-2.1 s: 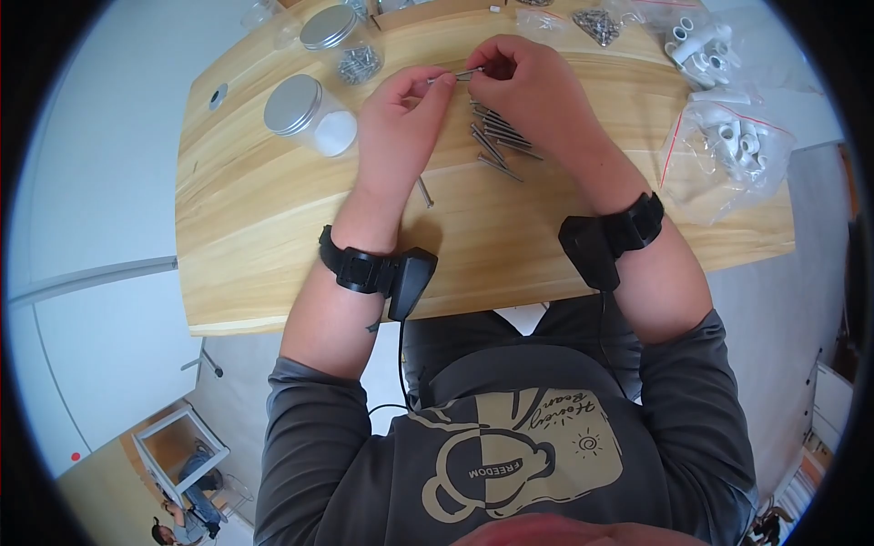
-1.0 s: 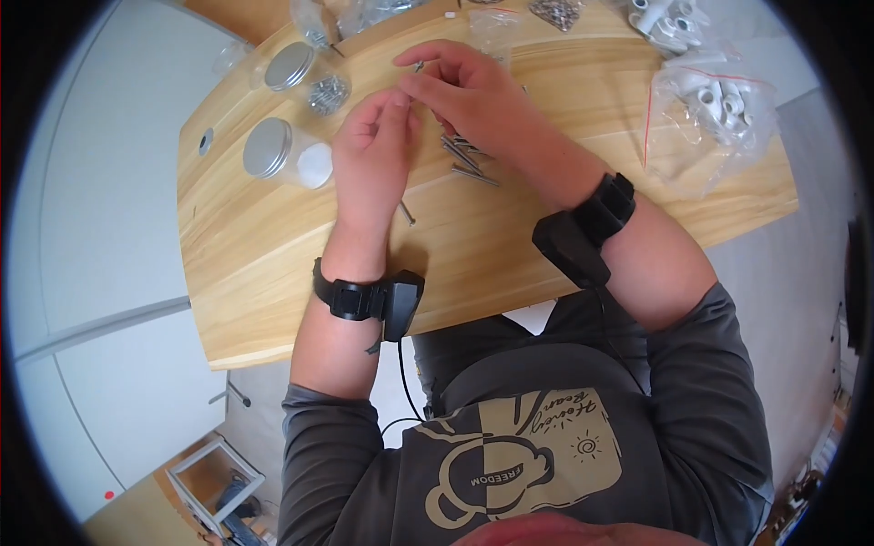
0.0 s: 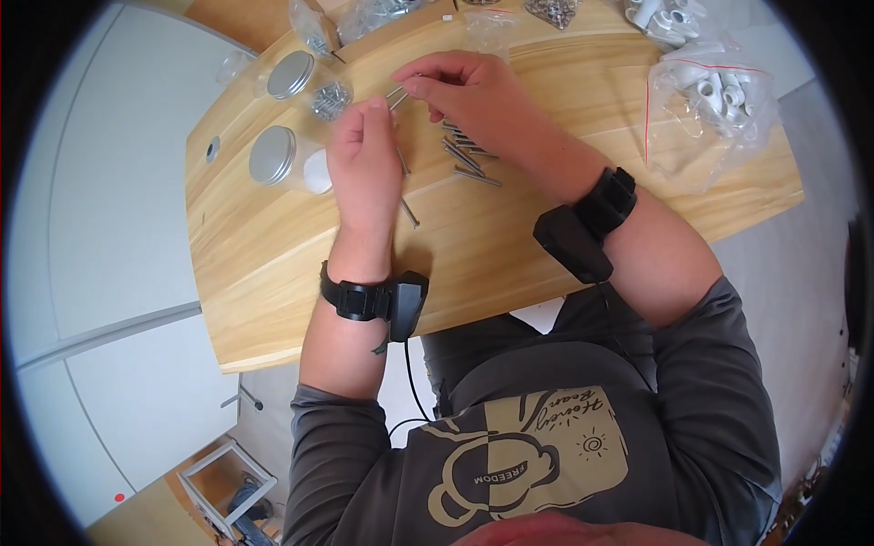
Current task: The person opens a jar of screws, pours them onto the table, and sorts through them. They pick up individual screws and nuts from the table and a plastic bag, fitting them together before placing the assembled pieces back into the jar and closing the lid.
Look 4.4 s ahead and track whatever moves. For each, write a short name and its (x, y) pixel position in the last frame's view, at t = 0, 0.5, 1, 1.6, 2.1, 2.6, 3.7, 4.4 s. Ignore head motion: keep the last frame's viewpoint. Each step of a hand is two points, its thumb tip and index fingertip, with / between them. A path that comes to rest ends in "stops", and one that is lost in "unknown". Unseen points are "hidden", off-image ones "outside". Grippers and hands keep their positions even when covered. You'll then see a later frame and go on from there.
left hand: (375, 99)/(394, 112) (374, 101)/(389, 129) (370, 101)/(390, 130) (375, 98)/(394, 135) (372, 101)/(395, 132) (386, 97)/(397, 112) (364, 99)/(390, 136) (363, 99)/(381, 137)

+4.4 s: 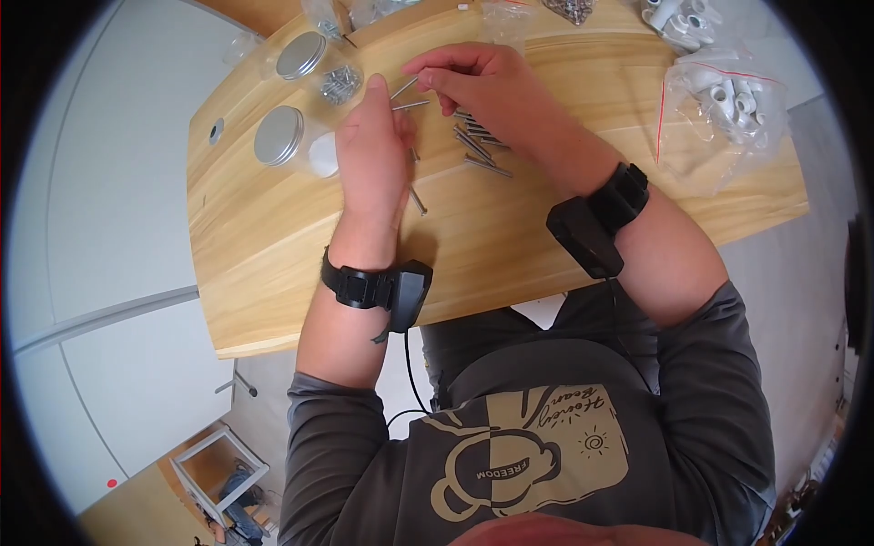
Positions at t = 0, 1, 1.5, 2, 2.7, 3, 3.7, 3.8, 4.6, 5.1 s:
left hand: (376, 81)/(393, 121) (368, 78)/(386, 116) (370, 80)/(391, 115) (377, 80)/(399, 120) (375, 80)/(400, 119) (375, 80)/(401, 119) (379, 80)/(400, 122) (379, 80)/(400, 123) (378, 82)/(403, 101) (377, 79)/(397, 100)
right hand: (421, 79)/(407, 75) (422, 82)/(411, 74) (424, 81)/(418, 76) (427, 77)/(419, 77) (422, 77)/(424, 93) (423, 74)/(430, 97) (421, 81)/(423, 91) (424, 84)/(420, 89) (428, 90)/(429, 86) (424, 84)/(420, 80)

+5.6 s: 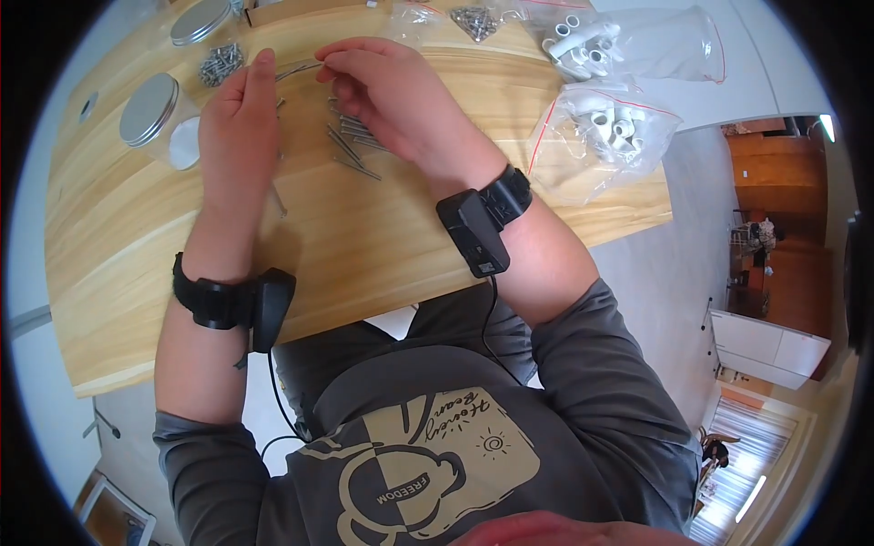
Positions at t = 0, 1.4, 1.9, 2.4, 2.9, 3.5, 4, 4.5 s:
small clear plastic bag of nuts: (412, 23) (404, 40) (407, 39) (375, 50) (408, 44) stops
left hand: (268, 55)/(276, 87) (341, 101)/(317, 129) (342, 104)/(318, 126) (336, 107)/(320, 118) (268, 67)/(282, 66) (251, 73)/(277, 62) (264, 73)/(282, 63) (273, 80)/(288, 70)
right hand: (333, 59)/(318, 57) (422, 4)/(416, 6) outside/(420, 8) (385, 0)/(385, 8) (328, 143)/(319, 124) (336, 114)/(327, 103) (322, 148)/(309, 138) (325, 134)/(309, 125)

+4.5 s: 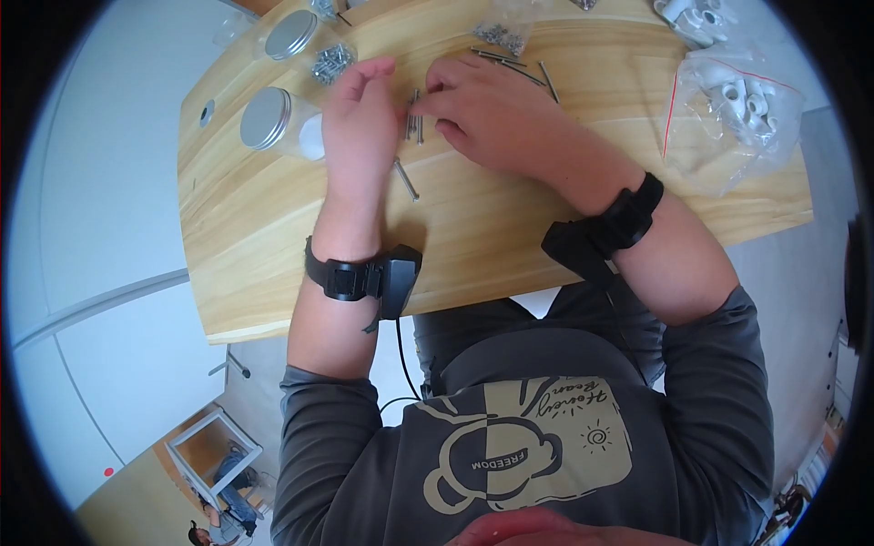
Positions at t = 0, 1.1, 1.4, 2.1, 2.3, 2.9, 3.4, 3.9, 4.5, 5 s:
pair of long silver screws: hidden (431, 132) (427, 131) (435, 67) (432, 66) (442, 56) (439, 55) (438, 61) (439, 58) (434, 63)
left hand: (382, 77)/(395, 64) (398, 89)/(420, 80) (399, 88)/(420, 82) (419, 71)/(423, 61) (405, 70)/(410, 60) (417, 76)/(414, 63) (423, 77)/(422, 62) (428, 79)/(424, 65) (421, 73)/(431, 65) (416, 72)/(423, 66)
right hand: (446, 122)/(429, 114) (442, 131)/(437, 126) (441, 131)/(435, 124) (443, 70)/(438, 60) (444, 64)/(441, 52) (456, 33)/(453, 38) (451, 43)/(440, 40) (453, 44)/(441, 42) (451, 57)/(438, 48) (449, 55)/(438, 49)

